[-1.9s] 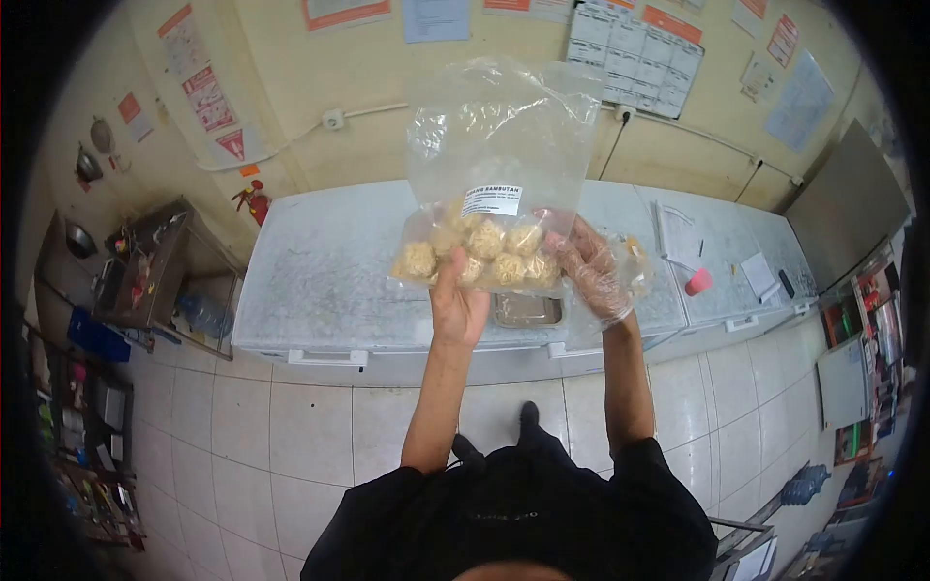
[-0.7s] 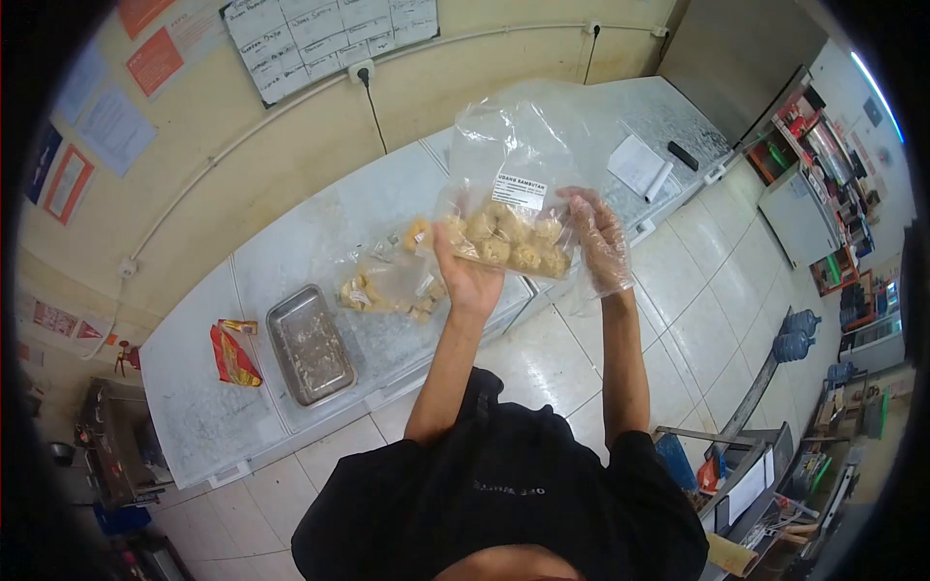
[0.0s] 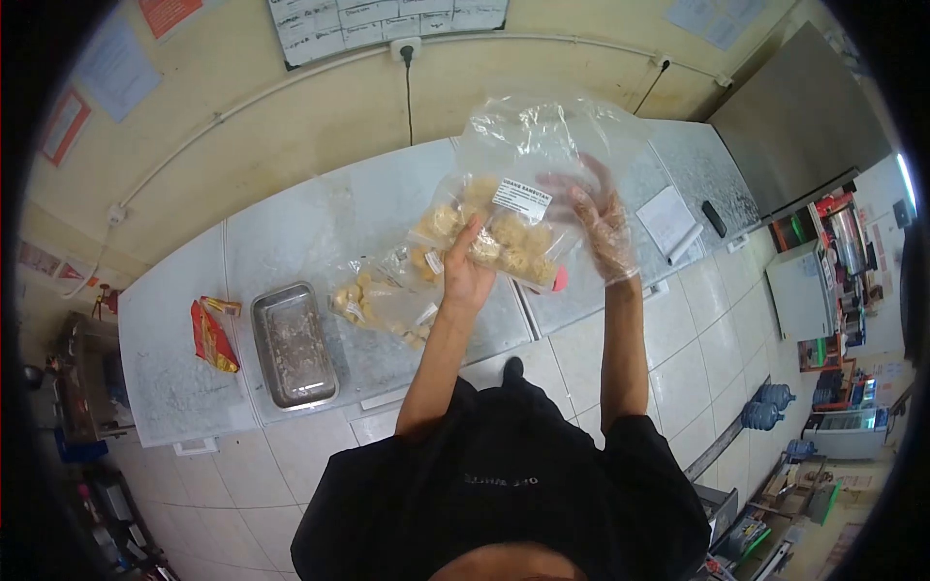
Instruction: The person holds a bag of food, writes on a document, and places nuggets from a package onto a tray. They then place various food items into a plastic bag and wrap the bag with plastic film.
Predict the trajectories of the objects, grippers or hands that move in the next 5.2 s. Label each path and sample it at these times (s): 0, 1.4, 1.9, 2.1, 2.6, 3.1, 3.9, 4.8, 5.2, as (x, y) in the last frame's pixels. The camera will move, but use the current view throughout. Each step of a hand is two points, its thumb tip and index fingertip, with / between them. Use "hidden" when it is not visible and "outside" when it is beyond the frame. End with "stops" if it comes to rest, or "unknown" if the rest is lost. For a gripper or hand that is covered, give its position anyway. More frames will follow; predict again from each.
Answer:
clear labeled bag of yellow food balls: (511, 221) (438, 256) stops
left hand: (471, 218)/(482, 195) (532, 224)/(526, 213) (528, 227)/(525, 210) (529, 227)/(525, 209) (529, 228)/(525, 211) (528, 228)/(511, 204) stops
right hand: (589, 176)/(568, 167) (578, 211)/(576, 206) (555, 202)/(560, 203) (550, 201)/(557, 202) stops

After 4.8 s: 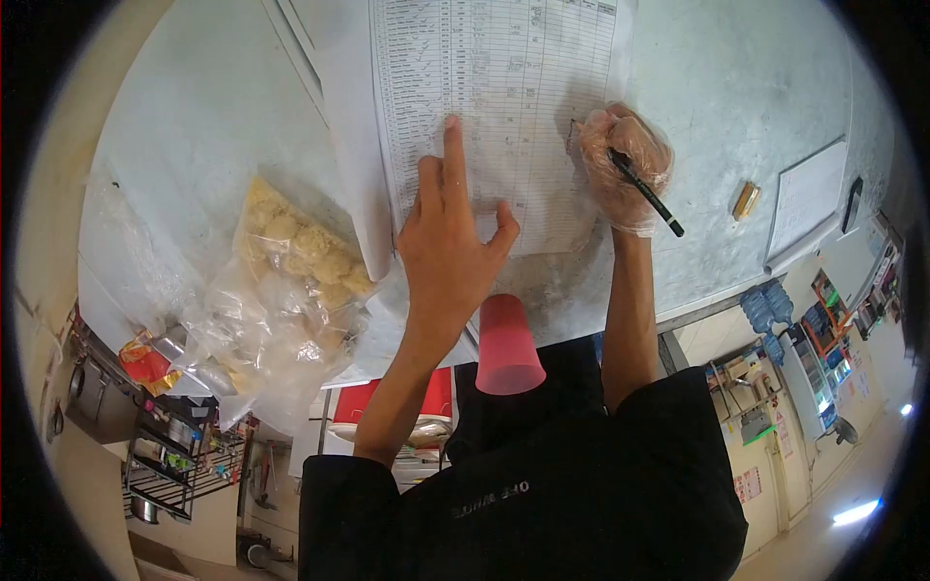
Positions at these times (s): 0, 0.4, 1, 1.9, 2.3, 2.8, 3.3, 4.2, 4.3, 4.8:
black pencil: (639, 186) (641, 188) (648, 187) (641, 186) (641, 186) (676, 188) (657, 213) (652, 176) (639, 173) (636, 215)
left hand: (499, 207)/(455, 120) (497, 206)/(453, 120) (501, 205)/(455, 122) (501, 206)/(455, 122) (499, 207)/(455, 121) (498, 206)/(454, 120) (497, 208)/(437, 121) (493, 207)/(448, 127) (465, 248)/(426, 182) (456, 375)/(454, 369)
right hand: (590, 110)/(618, 148) (593, 110)/(616, 146) (596, 111)/(617, 149) (589, 113)/(612, 146) (584, 113)/(612, 146) (678, 139)/(679, 146) (671, 173)/(662, 161) (658, 160)/(666, 145) (663, 162)/(673, 141) (676, 262)/(695, 238)

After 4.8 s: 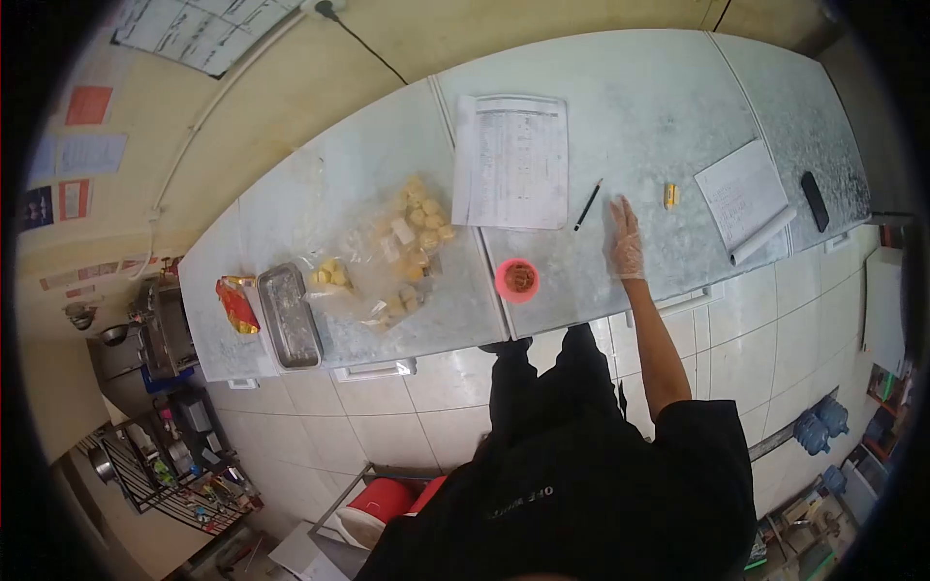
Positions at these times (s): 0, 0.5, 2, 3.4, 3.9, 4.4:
red and gold nugget package: (238, 304) (238, 304) (238, 304) (238, 304) (237, 308) (210, 395)
left hand: (487, 423)/(487, 424) (446, 398)/(443, 394) (460, 296)/(443, 293) (365, 458)/(369, 454) (277, 418)/(279, 411) (206, 406)/(195, 388)
right hand: (621, 229)/(614, 198) (605, 263)/(610, 238) (602, 262)/(600, 242) (444, 372)/(449, 369) (222, 322)/(225, 312) (199, 423)/(198, 417)

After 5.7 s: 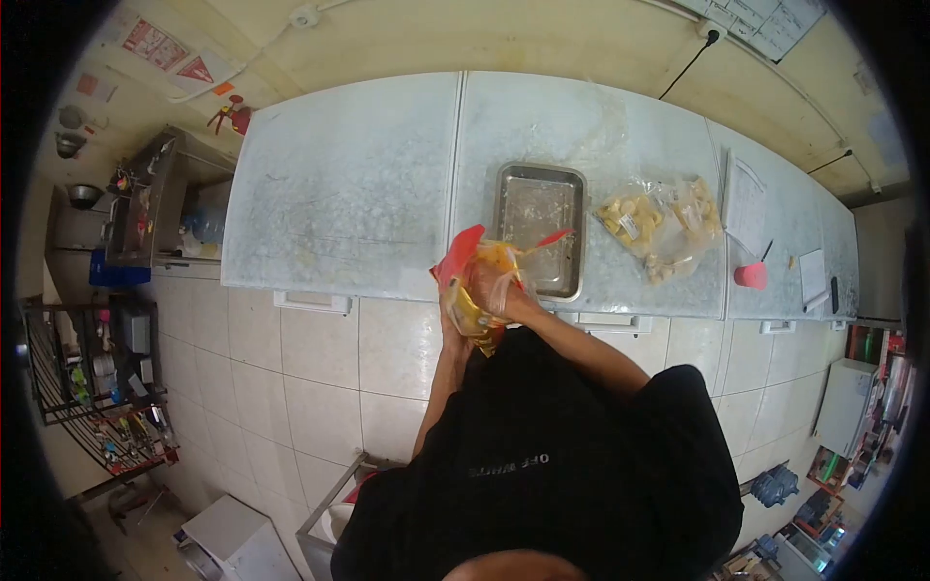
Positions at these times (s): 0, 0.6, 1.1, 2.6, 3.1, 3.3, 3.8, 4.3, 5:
red and gold nugget package: (477, 288) (442, 285) (409, 310) (424, 317) (409, 312) (435, 296) (473, 292) (457, 294) (466, 309)
orange nugget: hidden (551, 227) (516, 259) stops
orange nugget: hidden (570, 210) (577, 215) (527, 214) stops
orange nugget: hidden (568, 234) (570, 241) (536, 257) stops
orange nugget: hidden hidden hidden (442, 338) (558, 249) stops
orange nugget: hidden hidden hidden hidden hidden hidden hidden (527, 230) (558, 194)
orange nugget: hidden hidden hidden hidden hidden hidden hidden (540, 253) (548, 219)
left hand: (440, 286)/(465, 269) (420, 269)/(429, 245) (414, 280)/(385, 263) (406, 318)/(414, 294) (417, 306)/(397, 282) (425, 289)/(423, 266) (431, 286)/(458, 269) (417, 297)/(445, 276) (420, 303)/(453, 290)
right hand: (467, 296)/(465, 284) (550, 207)/(552, 208) (562, 213)/(560, 221) (463, 328)/(463, 320) (574, 216)/(581, 211) (490, 291)/(478, 279) (484, 288)/(481, 274) (532, 212)/(516, 227) (475, 317)/(468, 300)

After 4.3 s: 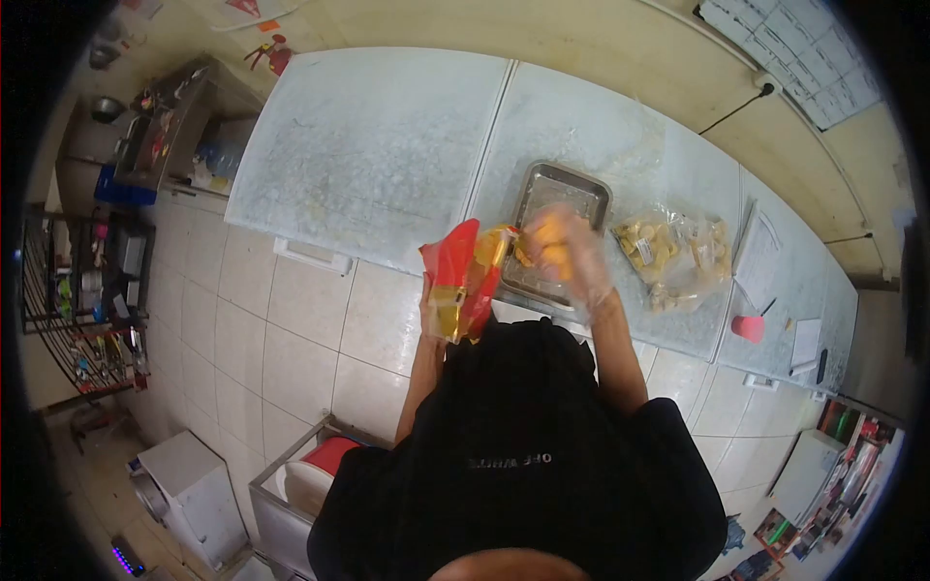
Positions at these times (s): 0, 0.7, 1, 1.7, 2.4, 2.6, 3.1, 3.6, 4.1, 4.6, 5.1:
red and gold nugget package: (464, 279) (468, 296) (466, 305) (420, 297) (467, 303) (465, 308) (436, 304) (426, 274) (476, 231) (583, 220) (583, 220)
orange nugget: (548, 231) (583, 202) (583, 202) (583, 202) (583, 202) (583, 202) (583, 202) (583, 202) (583, 202) hidden hidden
orange nugget: (555, 257) (567, 224) (567, 224) (567, 224) (567, 224) (567, 224) (567, 224) (567, 224) hidden hidden hidden
orange nugget: hidden hidden hidden (572, 259) (565, 281) (565, 281) (565, 281) (565, 281) (565, 281) hidden hidden
left hand: (423, 273)/(456, 258) (425, 280)/(459, 274) (431, 291)/(455, 288) (396, 276)/(419, 257) (431, 293)/(457, 287) (424, 297)/(450, 289) (379, 276)/(407, 250) (357, 276)/(372, 238) (454, 244)/(464, 228) (585, 325)/(581, 305) (694, 349)/(691, 352)
right hand: (562, 216)/(543, 227) (476, 306)/(473, 287) (472, 309)/(467, 292) (570, 234)/(565, 235) (454, 319)/(449, 303) (451, 327)/(446, 309) (565, 249)/(566, 234) (463, 325)/(461, 283) (505, 303)/(510, 281) (665, 358)/(662, 353) (777, 331)/(780, 323)

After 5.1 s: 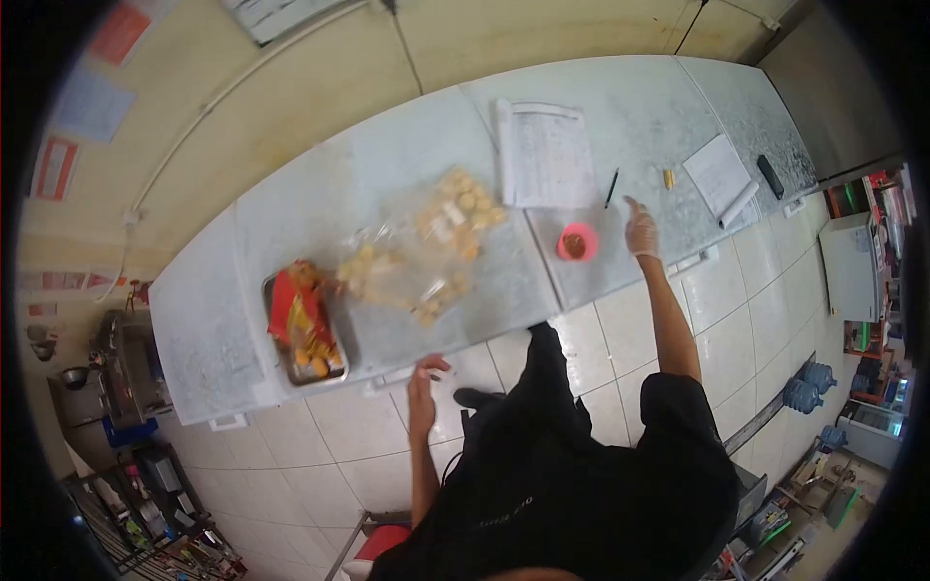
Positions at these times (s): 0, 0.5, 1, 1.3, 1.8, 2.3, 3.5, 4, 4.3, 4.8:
black pencil: (612, 187) (621, 162) (603, 146) (603, 153) (596, 156) (596, 157) (603, 145) (611, 153) (613, 175) (608, 175)
left hand: (425, 364)/(445, 359) (567, 160)/(568, 148) (570, 171)/(568, 156) (570, 175)/(568, 160) (569, 176)/(568, 163) (572, 181)/(568, 162) (569, 173)/(566, 161) (516, 224)/(531, 237) (476, 314)/(504, 325) (441, 469)/(455, 465)
right hand: (635, 211)/(632, 198) (611, 160)/(613, 157) (585, 141)/(591, 143) (582, 150)/(589, 150) (578, 151)/(587, 156) (577, 154)/(586, 156) (598, 133)/(603, 137) (607, 145)/(609, 136) (624, 180)/(618, 151) (599, 328)/(601, 320)

